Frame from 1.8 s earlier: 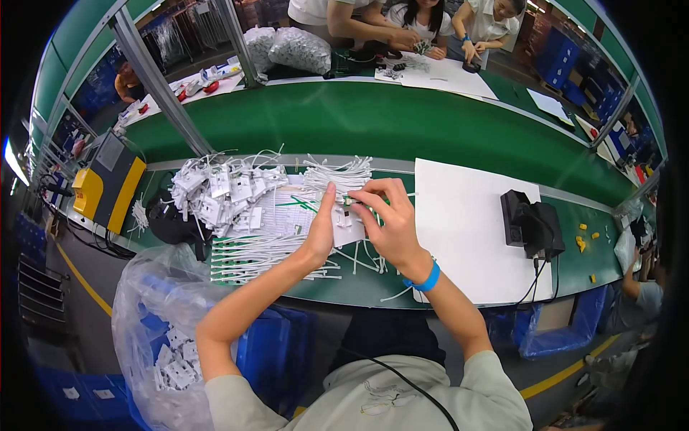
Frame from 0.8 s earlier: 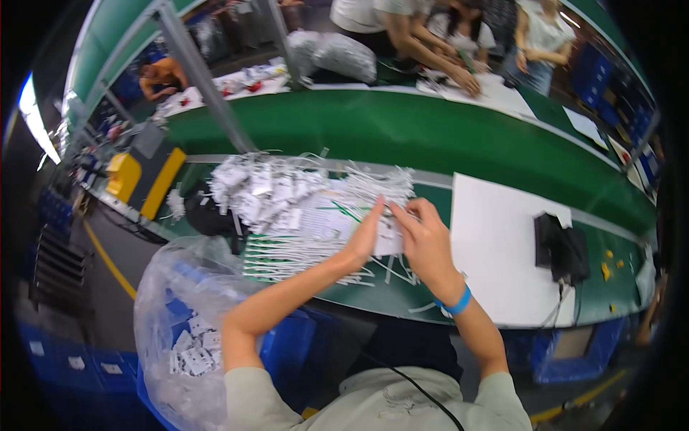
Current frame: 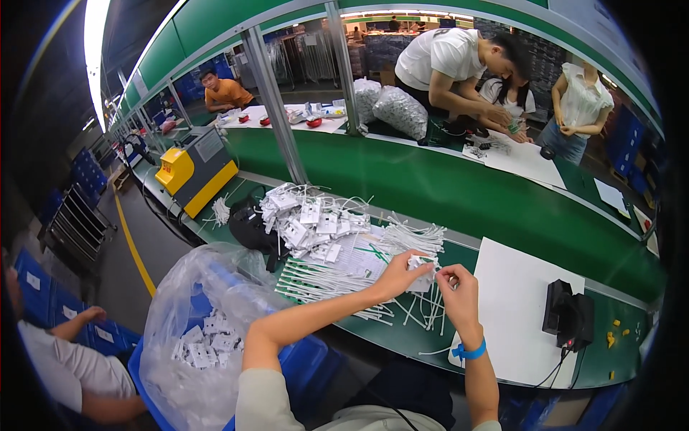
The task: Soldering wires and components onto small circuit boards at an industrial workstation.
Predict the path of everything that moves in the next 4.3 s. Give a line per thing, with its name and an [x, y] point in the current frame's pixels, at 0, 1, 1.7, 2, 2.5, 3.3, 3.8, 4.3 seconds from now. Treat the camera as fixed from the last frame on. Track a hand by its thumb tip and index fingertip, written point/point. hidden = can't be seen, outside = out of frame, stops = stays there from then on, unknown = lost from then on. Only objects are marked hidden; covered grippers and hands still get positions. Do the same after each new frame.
white plastic housing with green circuit board and wire: [422, 274] [415, 267] [410, 264] [409, 266] [429, 298] [456, 273] [479, 299] [476, 303]
left hand: [431, 265]/[429, 262] [417, 252]/[419, 246] [412, 250]/[418, 240] [412, 255]/[419, 244] [442, 297]/[452, 267] [467, 271]/[459, 267] [482, 296]/[474, 278] [461, 316]/[476, 303]
right hand: [439, 276]/[442, 275] [434, 264]/[438, 258] [433, 261]/[437, 258] [434, 274]/[437, 267] [445, 292]/[444, 288] [482, 270]/[475, 269] [494, 294]/[498, 289] [560, 299]/[568, 305]

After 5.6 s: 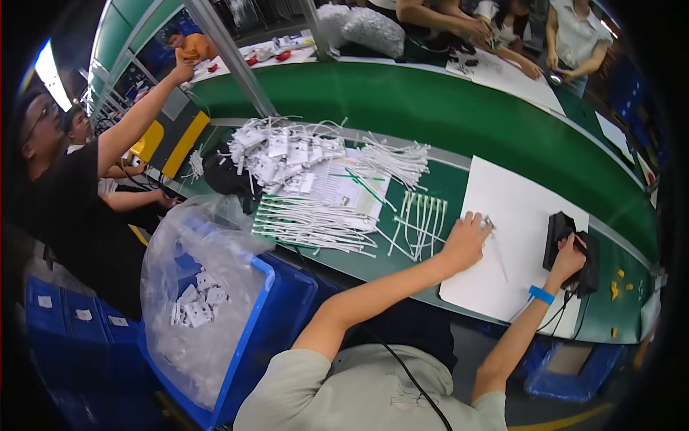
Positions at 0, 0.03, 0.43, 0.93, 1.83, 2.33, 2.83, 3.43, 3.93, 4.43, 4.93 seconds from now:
white plastic housing with green circuit board and wire: [486, 227] [486, 226] [488, 226] [477, 223] [469, 230] [469, 230] [468, 226] [474, 228] [479, 235] stops
black soldering iron: [576, 241] [576, 241] [578, 243] [577, 243] [579, 250] [581, 258] [582, 291] [580, 267] [554, 249] [547, 259] [542, 260]
left hand: [476, 249]/[487, 227] [476, 249]/[487, 226] [477, 247]/[488, 224] [472, 246]/[483, 223] [543, 271]/[548, 256] [545, 272]/[548, 258] [473, 245]/[471, 207] [462, 231]/[484, 215] [469, 249]/[489, 235] [468, 252]/[490, 241] [473, 252]/[492, 241]
right hand: [573, 231]/[571, 234] [573, 231]/[571, 234] [575, 231]/[573, 234] [571, 231]/[571, 235] [572, 235]/[570, 240] [576, 243]/[577, 245] [580, 271]/[577, 274] [570, 255]/[573, 253] [546, 238]/[547, 241] [541, 250]/[542, 255] [535, 252]/[538, 256]

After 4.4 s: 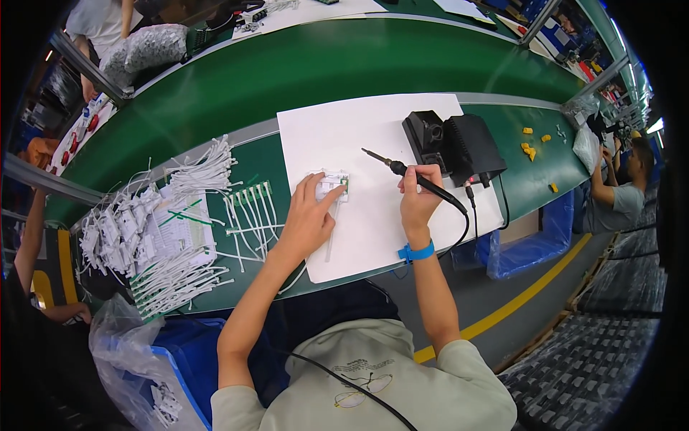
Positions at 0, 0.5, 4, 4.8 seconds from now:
black soldering iron: [415, 177] [410, 181] [395, 191] [400, 194]
left hand: [324, 214]/[341, 190] [329, 211]/[343, 189] [332, 205]/[339, 184] [325, 202]/[324, 163]
right hand: [407, 166]/[411, 170] [401, 172]/[407, 173] [383, 180]/[393, 186] [389, 184]/[399, 189]

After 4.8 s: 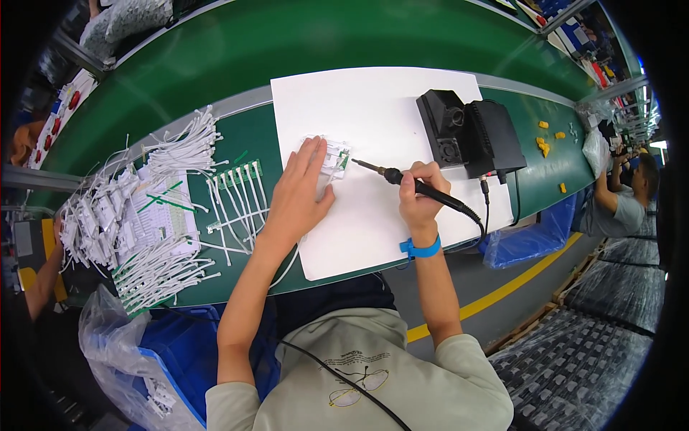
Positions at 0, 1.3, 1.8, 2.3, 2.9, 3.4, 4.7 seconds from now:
white plastic housing with green circuit board and wire: [334, 158] hidden [329, 159] [329, 158] [325, 155] [315, 149] [317, 150]
black soldering iron: [411, 183] [394, 189] [394, 190] [420, 183] [423, 172] [391, 151] [359, 157]
right hand: [400, 171]/[411, 178] [381, 177]/[391, 182] [380, 180]/[392, 185] [408, 170]/[418, 176] [412, 158]/[419, 164] [375, 139]/[383, 141] [343, 145]/[353, 151]

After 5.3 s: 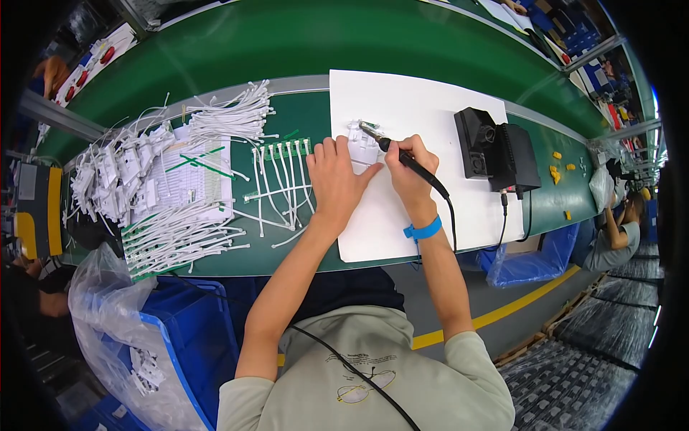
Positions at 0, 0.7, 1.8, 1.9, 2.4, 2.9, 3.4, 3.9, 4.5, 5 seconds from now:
white plastic housing with green circuit board and wire: [363, 143] [363, 142] [346, 140] [347, 142] [349, 139] [355, 133] [358, 127] stops
black soldering iron: [402, 155] [450, 160] [479, 163] [478, 164] [466, 163] [443, 163] [407, 154] [396, 154] stops
left hand: [375, 165]/[347, 147] [373, 159]/[347, 133] [325, 145]/[326, 137] [323, 146]/[326, 138] [320, 171]/[331, 143] [342, 166]/[346, 143] [365, 160]/[357, 136] stops
right hand: [390, 141]/[398, 149] [436, 140]/[440, 150] [456, 142]/[459, 147] [455, 141]/[458, 147] [444, 140]/[448, 144] [420, 135]/[425, 138] [389, 126]/[395, 135] [383, 127]/[389, 135] stops

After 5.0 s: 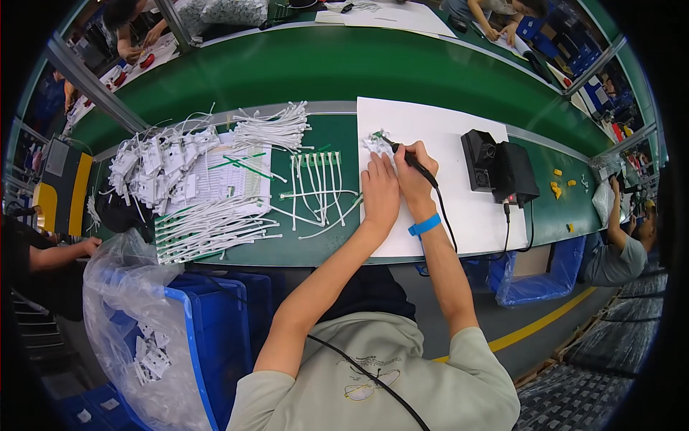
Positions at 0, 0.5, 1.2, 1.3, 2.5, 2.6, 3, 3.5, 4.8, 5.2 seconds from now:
white plastic housing with green circuit board and wire: [377, 144] [380, 147] [381, 147] [380, 147] [383, 145] [384, 145] [384, 149] [384, 154] [358, 188] [321, 127]
black soldering iron: [410, 158] [469, 172] [511, 166] [509, 163] stops
left hand: [388, 177]/[381, 154] [381, 183]/[379, 154] [378, 182]/[379, 156] [378, 182]/[379, 156] [387, 175]/[384, 150] [384, 170]/[382, 149] [398, 132]/[397, 125] [376, 188]/[362, 184] [361, 203]/[362, 187] [323, 148]/[321, 151]
right hand: [399, 145]/[405, 153] [464, 160]/[466, 168] [497, 153]/[499, 160] [496, 151]/[498, 157] [407, 179]/[427, 154] [399, 181]/[423, 155] [390, 177]/[409, 157] [382, 174]/[406, 162] [407, 161]/[405, 156] [381, 161]/[377, 166]

